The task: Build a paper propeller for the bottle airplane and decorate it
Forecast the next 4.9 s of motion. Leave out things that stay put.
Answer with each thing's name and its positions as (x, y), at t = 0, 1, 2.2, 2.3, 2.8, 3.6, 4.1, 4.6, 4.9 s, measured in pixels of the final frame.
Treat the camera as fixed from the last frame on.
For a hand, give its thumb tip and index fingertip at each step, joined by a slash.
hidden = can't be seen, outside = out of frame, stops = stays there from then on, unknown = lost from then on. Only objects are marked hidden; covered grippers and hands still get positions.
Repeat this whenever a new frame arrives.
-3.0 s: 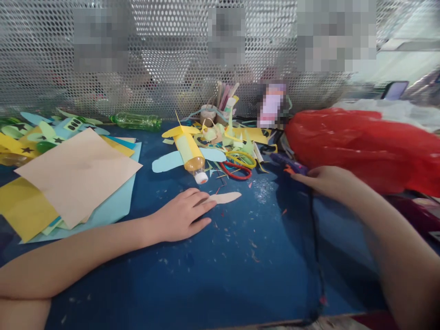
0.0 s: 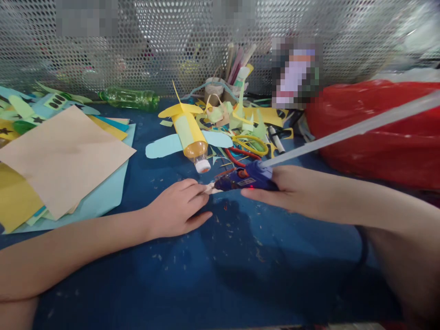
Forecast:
blue hot glue gun: (249, 177) (255, 167) (242, 201) (241, 203) (242, 200) (239, 201) (241, 201) (248, 199) (248, 201)
left hand: (212, 214)/(210, 198) (210, 210)/(212, 197) (180, 154)/(196, 152) stops
right hand: (240, 188)/(269, 199) (244, 179)/(270, 191) (242, 196)/(233, 192) (241, 196)/(231, 192) (243, 192)/(238, 193) (245, 190)/(236, 193) (247, 189)/(238, 192) (247, 192)/(242, 191) (250, 190)/(238, 191)

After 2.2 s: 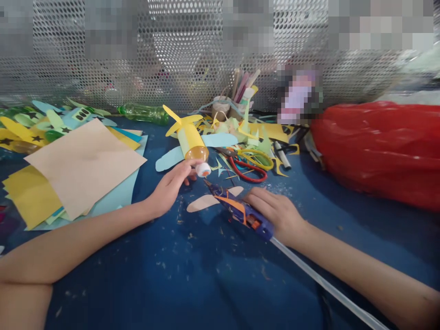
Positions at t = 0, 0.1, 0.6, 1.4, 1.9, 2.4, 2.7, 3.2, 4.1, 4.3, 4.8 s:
blue hot glue gun: (245, 213) (245, 214) (245, 212) (243, 213) (245, 212) (251, 211) (251, 212) (252, 210) (325, 177) (309, 181) (312, 178)
right hand: (246, 209)/(238, 204) (246, 208)/(236, 204) (248, 205)/(243, 206) (250, 202)/(241, 205) (252, 202)/(242, 204) (251, 204)/(247, 204) (254, 203)/(243, 203) (251, 206)/(246, 204) (329, 167)/(315, 190) (302, 182)/(334, 206) (236, 195)/(229, 197)

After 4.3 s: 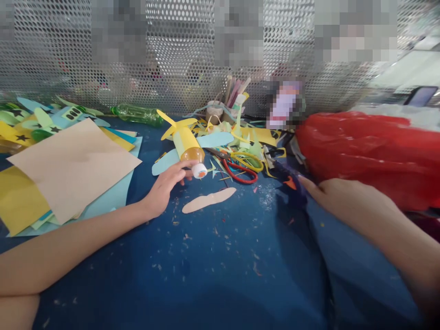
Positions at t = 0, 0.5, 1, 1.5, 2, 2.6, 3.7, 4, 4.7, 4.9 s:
peach paper propeller: (210, 199) (207, 199) (206, 198) (199, 178) (199, 174) (198, 175) (203, 182) (204, 184) (203, 180) (202, 180)
left hand: (184, 169)/(198, 169) (184, 169)/(198, 165) (183, 168)/(197, 164) (177, 159)/(198, 163) (193, 174)/(198, 163) (198, 179)/(197, 165) (200, 185)/(202, 171) (200, 188)/(203, 173) (199, 186)/(202, 170) (197, 185)/(201, 169)
right hand: (288, 183)/(315, 203) (229, 195)/(222, 197) (221, 187)/(213, 187) (206, 177)/(209, 177) (205, 173)/(209, 176) (204, 174)/(209, 177) (201, 187)/(209, 182) (201, 187)/(209, 184) (204, 184)/(206, 179) (209, 179)/(206, 179)

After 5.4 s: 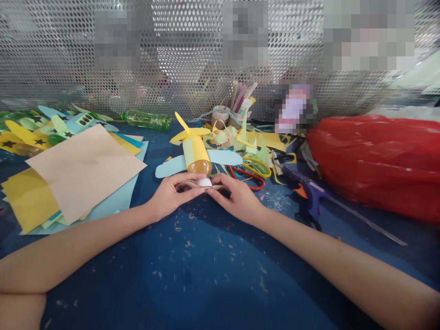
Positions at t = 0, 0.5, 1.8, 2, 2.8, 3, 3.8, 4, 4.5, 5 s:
bottle airplane with yellow body and blue wings: (196, 151) (195, 150) (197, 146) (196, 145) (197, 135) (214, 148) (220, 148) (214, 156) (212, 154) (222, 153)
peach paper propeller: (205, 187) (206, 187) (200, 180) (198, 179) (196, 182) (198, 188) (169, 172) (162, 168) (162, 163) (173, 158)
left hand: (203, 191)/(206, 176) (202, 188)/(206, 175) (200, 187)/(196, 170) (197, 183)/(194, 168) (195, 184)/(192, 171) (197, 189)/(199, 176) (165, 169)/(174, 160) (162, 161)/(165, 146) (158, 155)/(170, 151) (172, 151)/(186, 150)
right hand: (208, 190)/(210, 189) (215, 182)/(211, 188) (208, 189)/(204, 183) (208, 190)/(203, 183) (208, 188)/(205, 178) (215, 172)/(210, 178) (239, 159)/(231, 159) (238, 164)/(224, 164) (233, 157)/(223, 158) (241, 149)/(229, 153)

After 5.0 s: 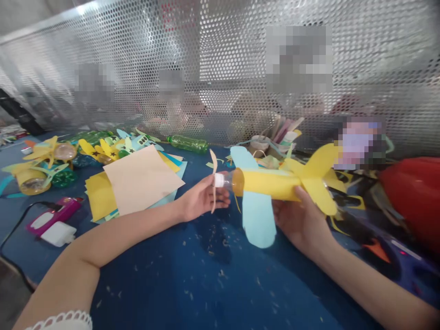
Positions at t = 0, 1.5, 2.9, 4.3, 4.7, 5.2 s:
bottle airplane with yellow body and blue wings: (267, 184) (275, 184) (243, 186) (239, 180) stops
peach paper propeller: (214, 181) (223, 185) hidden (202, 172) stops
left hand: (216, 174)/(227, 176) (224, 183)/(232, 177) (220, 198)/(221, 181) (216, 195)/(225, 194) (216, 197)/(225, 195) (219, 200)/(228, 200)
right hand: (289, 184)/(273, 184) (298, 181)/(271, 181) (263, 192)/(256, 197) (350, 200)/(350, 202) (344, 196)/(336, 197) (328, 195)/(345, 207)

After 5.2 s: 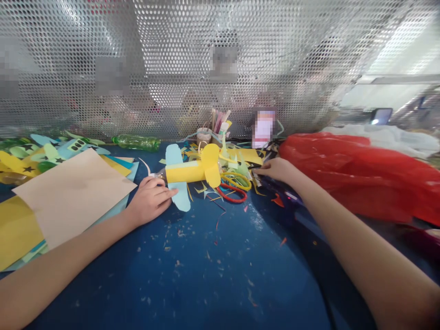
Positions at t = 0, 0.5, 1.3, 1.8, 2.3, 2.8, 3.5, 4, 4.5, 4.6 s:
bottle airplane with yellow body and blue wings: (186, 172) (186, 173) (185, 173) (185, 177) (185, 182) stops
peach paper propeller: (149, 172) (150, 173) (149, 174) (147, 182) (145, 191) (147, 193) stops
white marker with black end: hidden hidden (275, 157) (226, 178) (209, 213) (204, 208) (201, 209) (201, 209) (205, 209) (207, 209)
left hand: (170, 195)/(179, 193) (171, 196)/(178, 193) (171, 197)/(178, 193) (175, 205)/(180, 201) (176, 230)/(182, 217) (180, 235)/(184, 220) stops
right hand: (252, 170)/(262, 176) (252, 171)/(265, 177) (267, 140)/(277, 139) (216, 188)/(216, 172) (194, 209)/(195, 211) (194, 202)/(200, 204) (192, 205)/(202, 210) (191, 206)/(200, 210) (196, 204)/(205, 209) (198, 203)/(207, 208)

